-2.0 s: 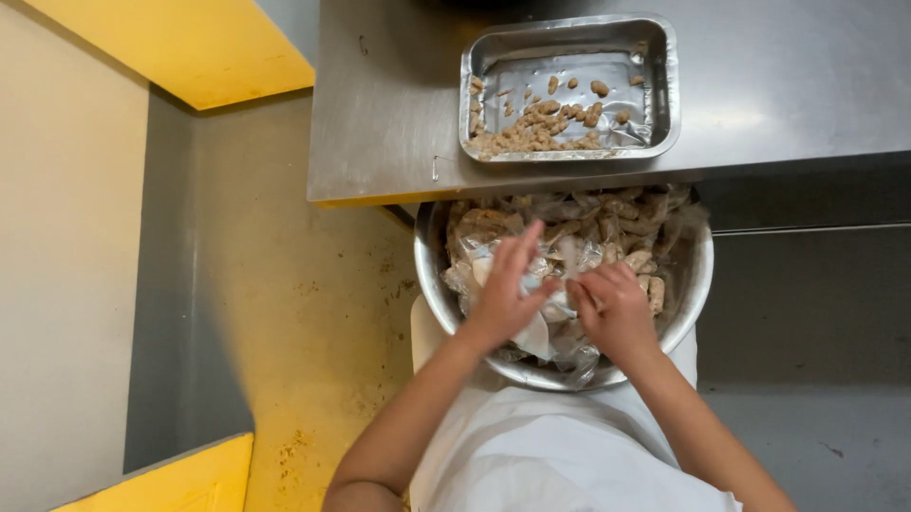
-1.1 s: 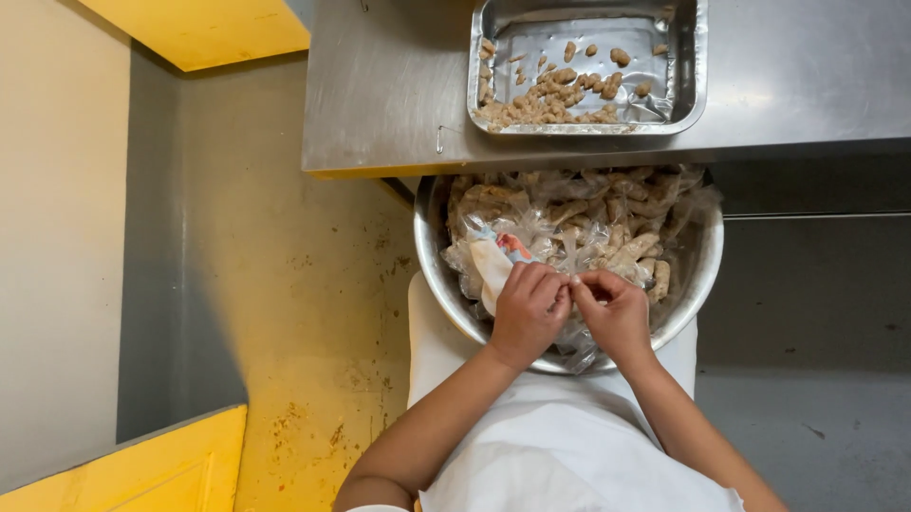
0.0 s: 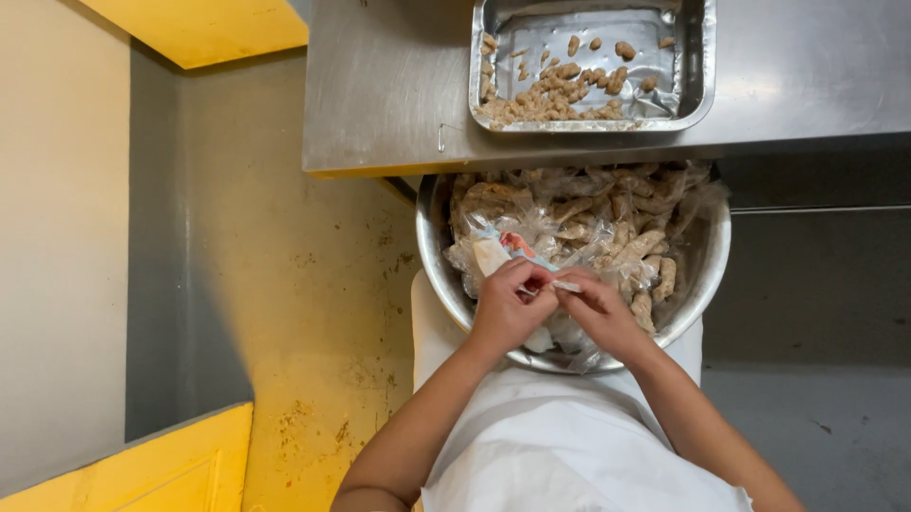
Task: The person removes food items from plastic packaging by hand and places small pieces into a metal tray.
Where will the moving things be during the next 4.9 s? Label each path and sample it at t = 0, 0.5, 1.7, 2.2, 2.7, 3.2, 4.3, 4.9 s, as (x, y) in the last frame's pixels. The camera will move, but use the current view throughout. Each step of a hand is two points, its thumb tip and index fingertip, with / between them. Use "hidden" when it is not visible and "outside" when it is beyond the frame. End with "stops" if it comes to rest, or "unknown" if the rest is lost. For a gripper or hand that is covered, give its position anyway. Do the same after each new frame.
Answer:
white patterned cloth: (498, 257) (538, 301) (534, 292) stops
plastic-wrapped food roll: hidden hidden (661, 191) (649, 251) (575, 284) (568, 264) (604, 244) (656, 271)
left hand: (553, 289)/(553, 285) (553, 279)/(551, 264) (563, 175)/(543, 169) (667, 212)/(673, 247) (478, 169)/(470, 132) (541, 234)/(555, 229) (596, 259)/(624, 238) (533, 141)/(530, 119)
right hand: (551, 291)/(542, 297) (551, 280)/(547, 288) (669, 197)/(672, 188) (635, 252)/(618, 244) (587, 291)/(579, 306) (598, 249)/(591, 248) (593, 254)/(576, 248) (669, 284)/(660, 296)

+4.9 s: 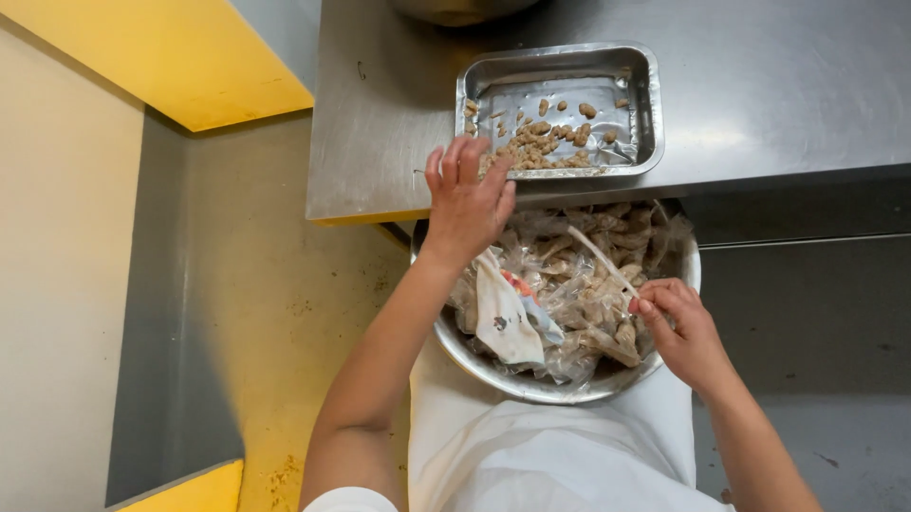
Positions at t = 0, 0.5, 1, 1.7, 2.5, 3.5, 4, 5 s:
white patterned cloth: (507, 313) (507, 313) (507, 313) (507, 313) (507, 313) (527, 311) (489, 280) (489, 280)
plastic-wrapped food roll: (629, 292) (558, 268) (579, 294) (558, 307) (568, 305) (544, 339) hidden hidden
left hand: (511, 179)/(507, 161) (574, 293)/(580, 301) (565, 282)/(567, 296) (550, 307)/(548, 302) (559, 303)/(560, 302) (516, 287)/(521, 312) (535, 224)/(548, 190) (594, 307)/(607, 264)
right hand: (641, 303)/(635, 315) (590, 255)/(582, 257) (571, 304)/(566, 294) (557, 306)/(563, 293) (570, 300)/(560, 299) (544, 337)/(542, 347) (613, 298)/(599, 285) (584, 300)/(564, 296)

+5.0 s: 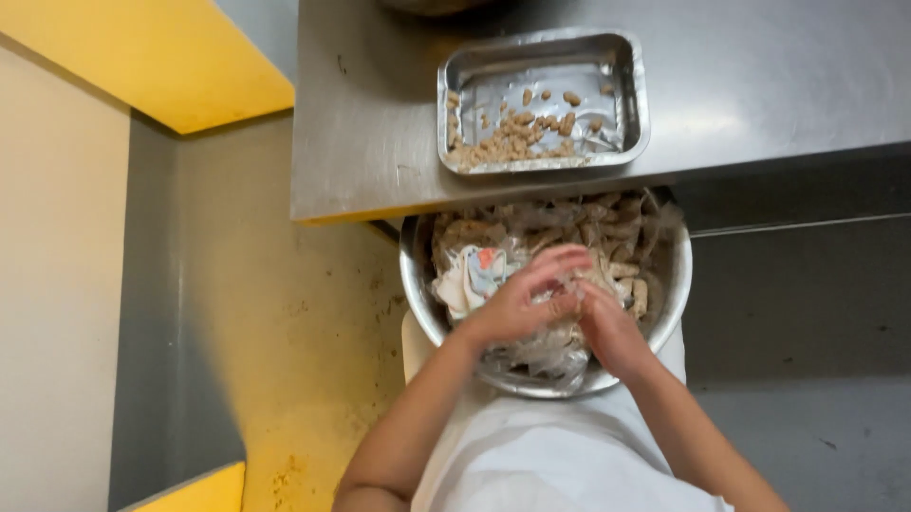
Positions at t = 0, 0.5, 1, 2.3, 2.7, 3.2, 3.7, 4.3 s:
plastic-wrapped food roll: (581, 293) (555, 289) (556, 308) (555, 295) (568, 279) (572, 281) (548, 296) (554, 299)
left hand: (580, 304)/(593, 260) (545, 262)/(554, 288) (561, 297)/(566, 285) (484, 251)/(505, 244) (558, 288)/(552, 295) (489, 248)/(491, 210) (542, 286)/(543, 303) (544, 301)/(545, 298)
right hand: (572, 297)/(552, 292) (558, 295)/(537, 300) (562, 288)/(550, 290) (580, 266)/(570, 267) (572, 265)/(562, 274) (573, 279)/(570, 286) (568, 289)/(564, 293) (554, 301)/(554, 295)

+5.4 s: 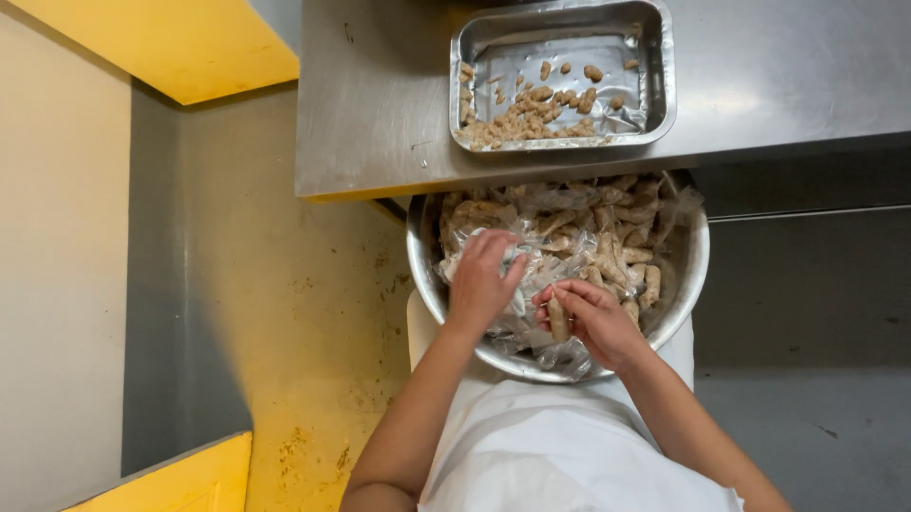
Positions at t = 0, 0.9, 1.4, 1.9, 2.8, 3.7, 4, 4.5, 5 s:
white patterned cloth: (491, 265) (503, 298) (469, 230) stops
plastic-wrapped food roll: (558, 317) (537, 319) hidden hidden hidden hidden hidden hidden hidden
plastic-wrapped food roll: hidden hidden hidden (580, 204) (563, 264) (574, 269) (575, 278) (587, 259) (563, 256)
left hand: (521, 260)/(520, 248) (500, 266)/(504, 276) (551, 235)/(552, 233) (574, 280)/(577, 267) (549, 218)/(562, 251) (577, 265)/(575, 269) (566, 268)/(572, 272) (428, 140)/(427, 142) (581, 286)/(589, 292)
right hand: (555, 288)/(542, 293) (538, 312)/(534, 325) (596, 198)/(598, 183) (565, 202)/(581, 182) (573, 278)/(569, 291) (581, 250)/(576, 245) (584, 248)/(578, 248) (571, 267)/(564, 267) (585, 253)/(577, 251)

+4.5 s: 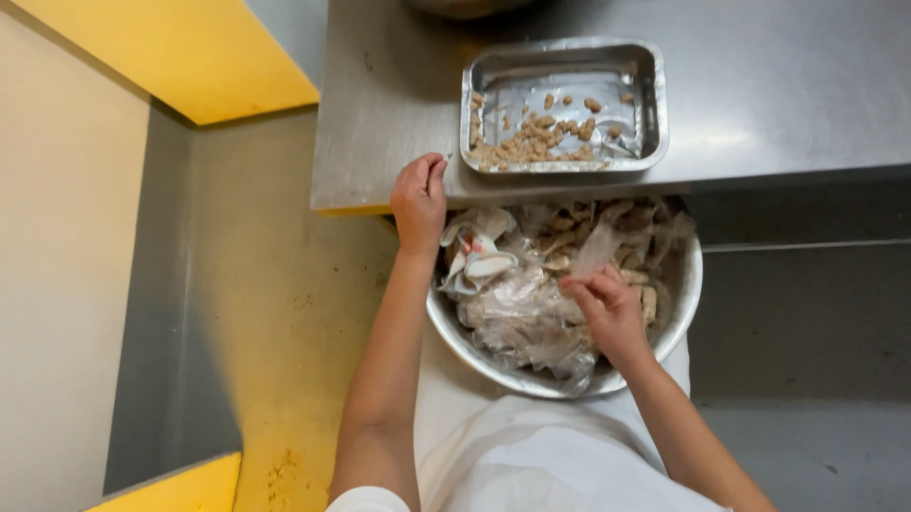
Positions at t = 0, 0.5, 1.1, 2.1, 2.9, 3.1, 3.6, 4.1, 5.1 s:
white patterned cloth: (477, 249) (477, 249) (477, 249) (477, 249) (505, 261) (504, 265) (501, 274) (517, 271) (517, 271)
plastic-wrapped food roll: (587, 276) (564, 272) (568, 295) (574, 323) (555, 302) (542, 328) hidden hidden hidden
plastic-wrapped food roll: hidden hidden hidden hidden hidden hidden (583, 227) (585, 247) (561, 281)
left hand: (440, 161)/(439, 163) (581, 299)/(588, 305) (561, 279)/(566, 286) (549, 315)/(552, 311) (550, 284)/(558, 284) (514, 274)/(522, 295) (553, 322)/(563, 305) (576, 267)/(565, 227) (442, 202)/(455, 197)
right hand: (571, 283)/(565, 283) (584, 271)/(577, 269) (567, 302)/(568, 293) (556, 318)/(555, 312) (549, 307)/(545, 317) (543, 331)/(542, 345) (586, 229)/(582, 221) (585, 242)/(573, 240) (580, 277)/(572, 271)

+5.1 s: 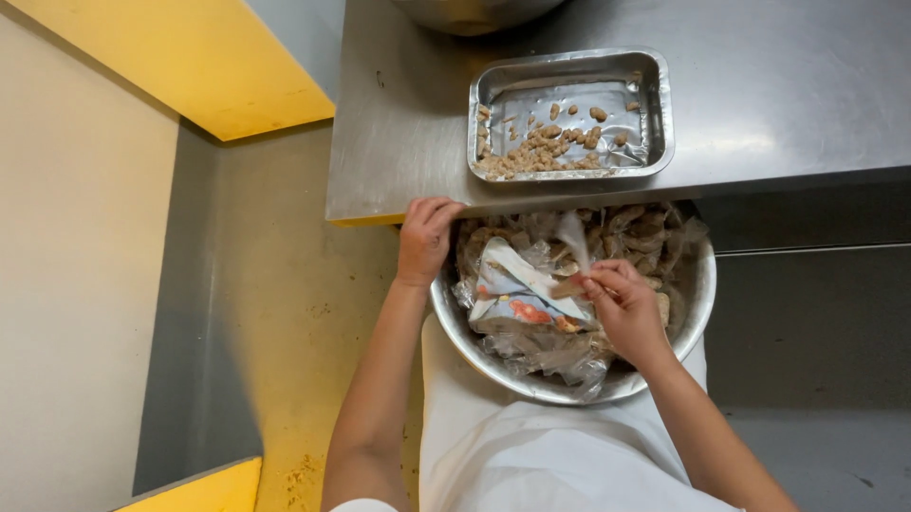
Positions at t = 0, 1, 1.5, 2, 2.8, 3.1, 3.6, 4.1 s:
plastic-wrapped food roll: (568, 287) (570, 302) (579, 321) (586, 319) (629, 306) (569, 279) (580, 304) (572, 314)
left hand: (450, 212)/(463, 206) (450, 175)/(454, 155) (544, 245)/(553, 239) (577, 332)/(574, 329) (591, 302)/(584, 249) (583, 302)/(593, 324) (571, 301)/(572, 297) (565, 319)/(562, 314)
right hand: (587, 283)/(579, 277) (588, 280)/(577, 300) (568, 296)/(557, 306) (586, 329)/(585, 342) (631, 312)/(634, 316) (602, 269)/(597, 266) (579, 314)/(581, 305) (573, 317)/(573, 302)

